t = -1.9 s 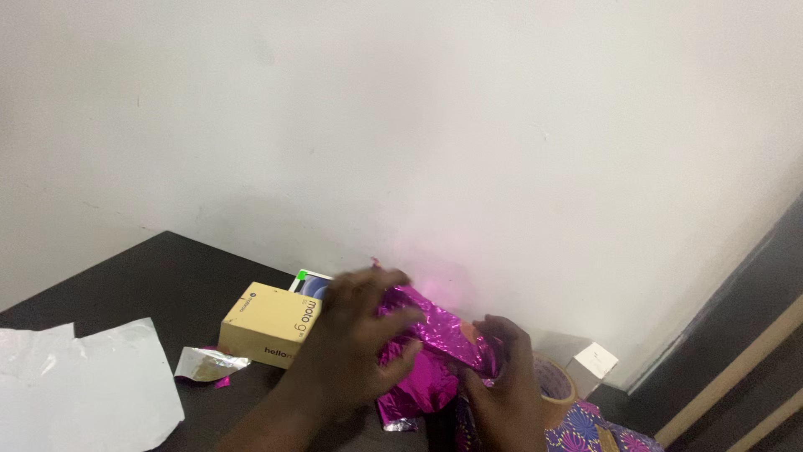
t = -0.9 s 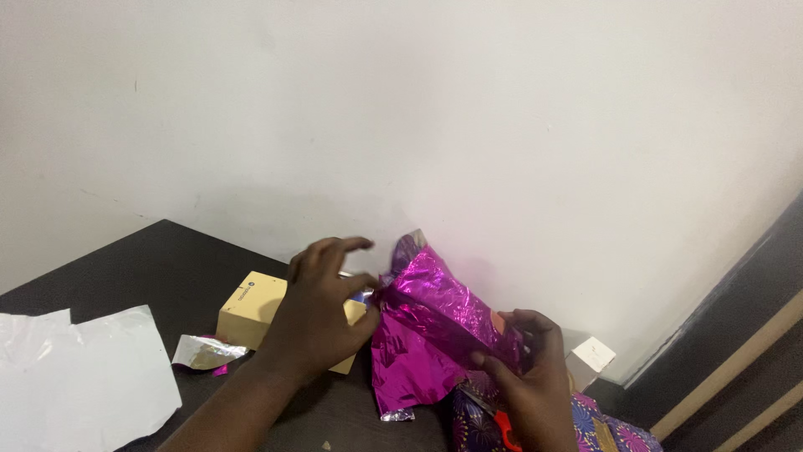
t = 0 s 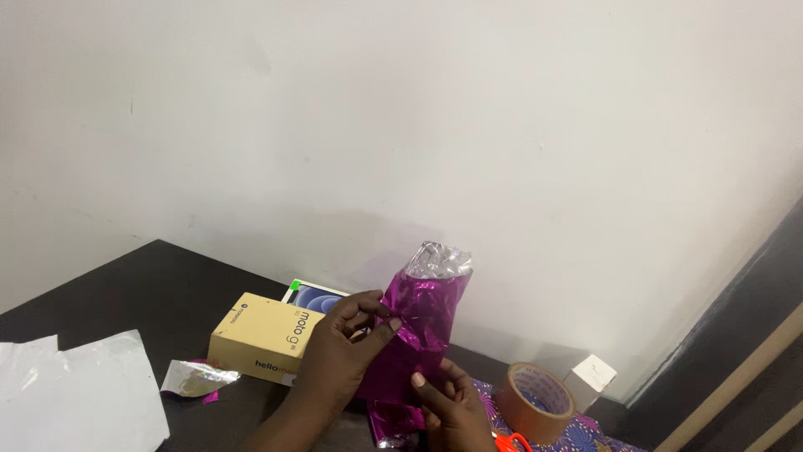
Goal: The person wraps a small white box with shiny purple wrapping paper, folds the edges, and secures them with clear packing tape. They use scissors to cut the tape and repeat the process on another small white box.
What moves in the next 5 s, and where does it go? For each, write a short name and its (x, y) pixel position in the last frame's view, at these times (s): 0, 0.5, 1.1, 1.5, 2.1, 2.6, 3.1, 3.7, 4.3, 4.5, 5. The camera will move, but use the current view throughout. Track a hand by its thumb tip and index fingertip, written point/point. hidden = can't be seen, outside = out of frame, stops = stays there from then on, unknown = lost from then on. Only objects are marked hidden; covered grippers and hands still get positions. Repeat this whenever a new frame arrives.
small box wrapped in shiny purple paper: (412, 345) (427, 353) (438, 355) (441, 348) (441, 346) (450, 348) (450, 352) (458, 359) (457, 364) (455, 365) (458, 371)
left hand: (398, 322)/(392, 314) (424, 352)/(411, 330) (439, 375)/(425, 352) (447, 381)/(422, 361) (452, 372)/(420, 326) (455, 393)/(446, 349) (433, 360)/(435, 349) (458, 374)/(444, 355) (441, 349)/(437, 360) (440, 348)/(437, 362) (456, 368)/(452, 366)
right hand: (421, 380)/(432, 358) (452, 362)/(487, 339) (436, 368)/(463, 341) (446, 337)/(461, 332) (514, 349)/(524, 346) (481, 333)/(492, 335) (528, 366)/(530, 347) (504, 339)/(516, 319) (538, 350)/(527, 342) (498, 358)/(502, 340) (458, 369)/(472, 338)

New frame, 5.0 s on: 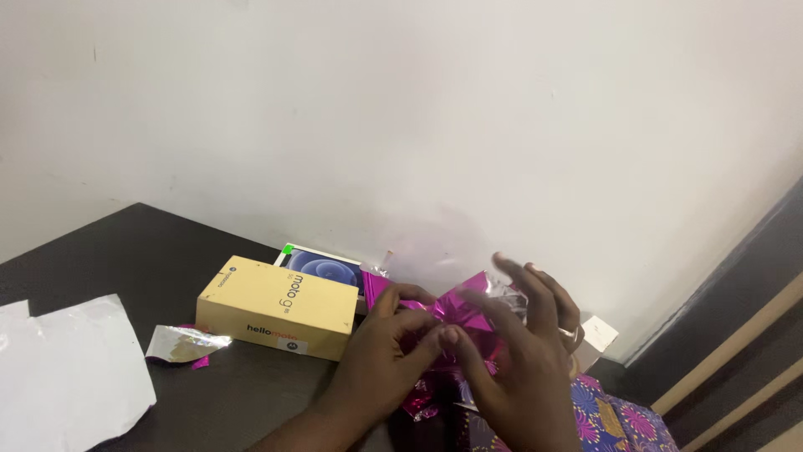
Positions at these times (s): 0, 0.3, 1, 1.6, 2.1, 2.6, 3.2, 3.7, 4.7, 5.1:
small box wrapped in shiny purple paper: (449, 339) (446, 334) (459, 336) (447, 332) (444, 335) (443, 333) (448, 335) (451, 336) (444, 351) (437, 355)
left hand: (447, 335)/(443, 334) (462, 356)/(431, 296) (458, 361)/(433, 354) (443, 344)/(425, 333) (439, 324)/(432, 329) (457, 331)/(436, 311) (444, 316)/(432, 310) (448, 307)/(440, 313) (441, 304)/(432, 313) (436, 294)/(436, 309)
right hand: (450, 337)/(465, 305) (472, 330)/(482, 315) (469, 327)/(477, 310) (483, 320)/(476, 312) (485, 313)/(471, 317) (469, 309)/(464, 324) (524, 302)/(517, 270) (500, 317)/(524, 276) (512, 295)/(453, 314) (523, 295)/(445, 318)

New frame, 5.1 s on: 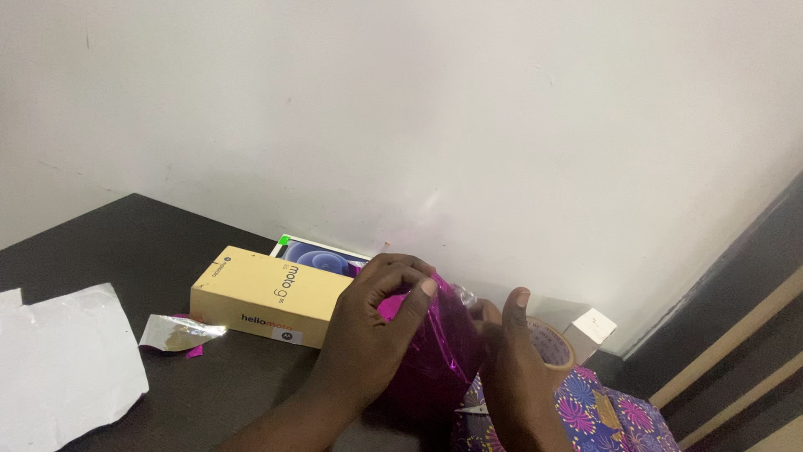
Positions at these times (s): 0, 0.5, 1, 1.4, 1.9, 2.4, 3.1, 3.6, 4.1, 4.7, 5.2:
small box wrapped in shiny purple paper: (434, 347) (400, 359) (385, 349) (427, 317) (427, 315) (428, 320) (435, 323) (441, 325) stops
left hand: (432, 285)/(433, 300) (382, 254)/(397, 277) (347, 235)/(388, 251) (426, 308)/(400, 265) (421, 289)/(401, 268) (428, 305)/(405, 276) (427, 310)/(414, 277) (433, 316)/(417, 292) (432, 308)/(417, 283) (431, 316)/(417, 291) (430, 313)/(417, 291)
right hand: (520, 287)/(443, 310) (437, 373)/(408, 305) (396, 361)/(414, 306) (431, 316)/(465, 306) (465, 292)/(495, 297) (492, 294)/(489, 283) (489, 286)/(481, 251) (538, 277)/(547, 272) (488, 290)/(477, 288) (495, 284)/(496, 273) (529, 268)/(524, 263)

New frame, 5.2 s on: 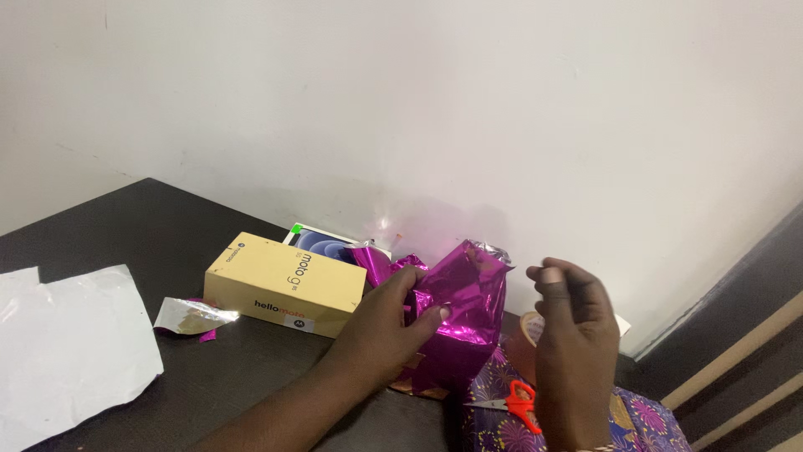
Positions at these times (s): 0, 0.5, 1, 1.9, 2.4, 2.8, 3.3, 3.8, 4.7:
small box wrapped in shiny purple paper: (457, 324) (457, 324) (455, 325) (449, 336) (448, 338) (451, 336) (444, 335) (446, 337) (448, 342)
left hand: (447, 312)/(433, 290) (449, 311)/(433, 292) (459, 311)/(438, 284) (443, 311)/(443, 293) (450, 310)/(441, 286) (437, 302)/(433, 288) (439, 305)/(429, 281) (440, 304)/(432, 285) (447, 302)/(450, 305)
right hand: (550, 270)/(545, 265) (518, 282)/(505, 281) (489, 297)/(480, 292) (476, 306)/(543, 248) (500, 311)/(505, 266) (496, 302)/(512, 254) (468, 308)/(478, 292) (458, 320)/(474, 318) (478, 314)/(470, 299)

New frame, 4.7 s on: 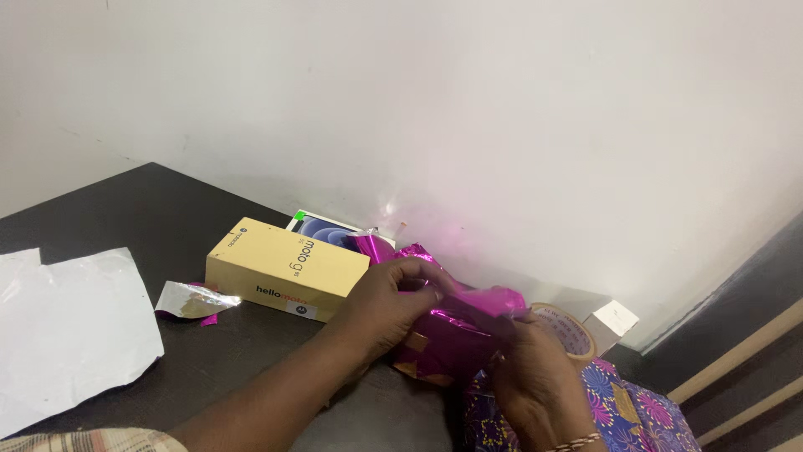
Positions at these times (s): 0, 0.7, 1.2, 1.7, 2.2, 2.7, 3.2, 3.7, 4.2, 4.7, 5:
left hand: (451, 291)/(455, 295) (442, 300)/(445, 302) (440, 295)/(442, 306) (434, 293)/(439, 299) (450, 311)/(437, 307) (448, 328)/(452, 300) (444, 323)/(452, 286) (450, 299)/(446, 281) (447, 288)/(447, 278) (450, 284)/(450, 286) (451, 306)/(458, 293)
right hand: (482, 304)/(475, 289) (515, 316)/(503, 301) (512, 333)/(511, 332) (521, 336)/(499, 321) (489, 341)/(497, 308) (489, 338)/(483, 307) (458, 335)/(468, 291) (473, 306)/(482, 293) (483, 303)/(492, 296) (473, 313)/(485, 295) (472, 324)/(480, 304)

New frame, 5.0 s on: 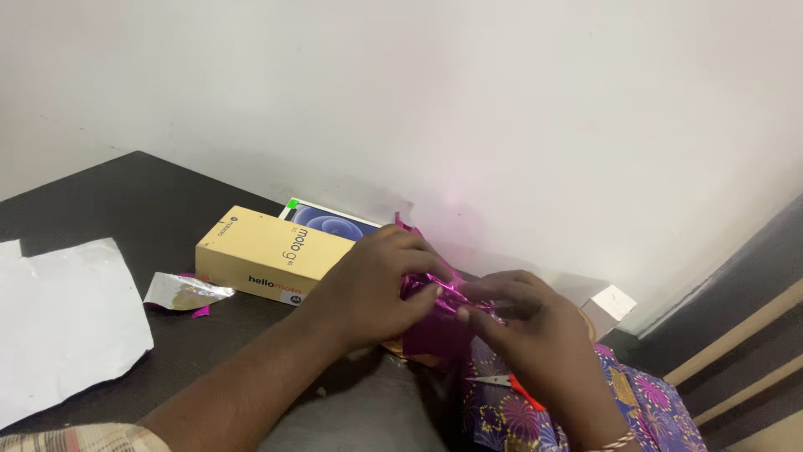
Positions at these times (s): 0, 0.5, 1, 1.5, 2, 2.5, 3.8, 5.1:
small box wrapped in shiny purple paper: (439, 319) (442, 303) (438, 309) (432, 309) (441, 309) (438, 308) (454, 311) (456, 311)
left hand: (438, 293)/(446, 280) (425, 283)/(436, 237) (429, 297)/(427, 246) (431, 293)/(430, 250) (440, 301)/(435, 251) (441, 299)/(419, 237) (438, 312)/(458, 296) (440, 314)/(454, 304)
right hand: (461, 311)/(469, 290) (491, 288)/(500, 276) (480, 290)/(482, 277) (481, 299)/(474, 286) (487, 285)/(510, 279) (458, 288)/(461, 276) (493, 265)/(500, 246) (479, 266)/(486, 253)

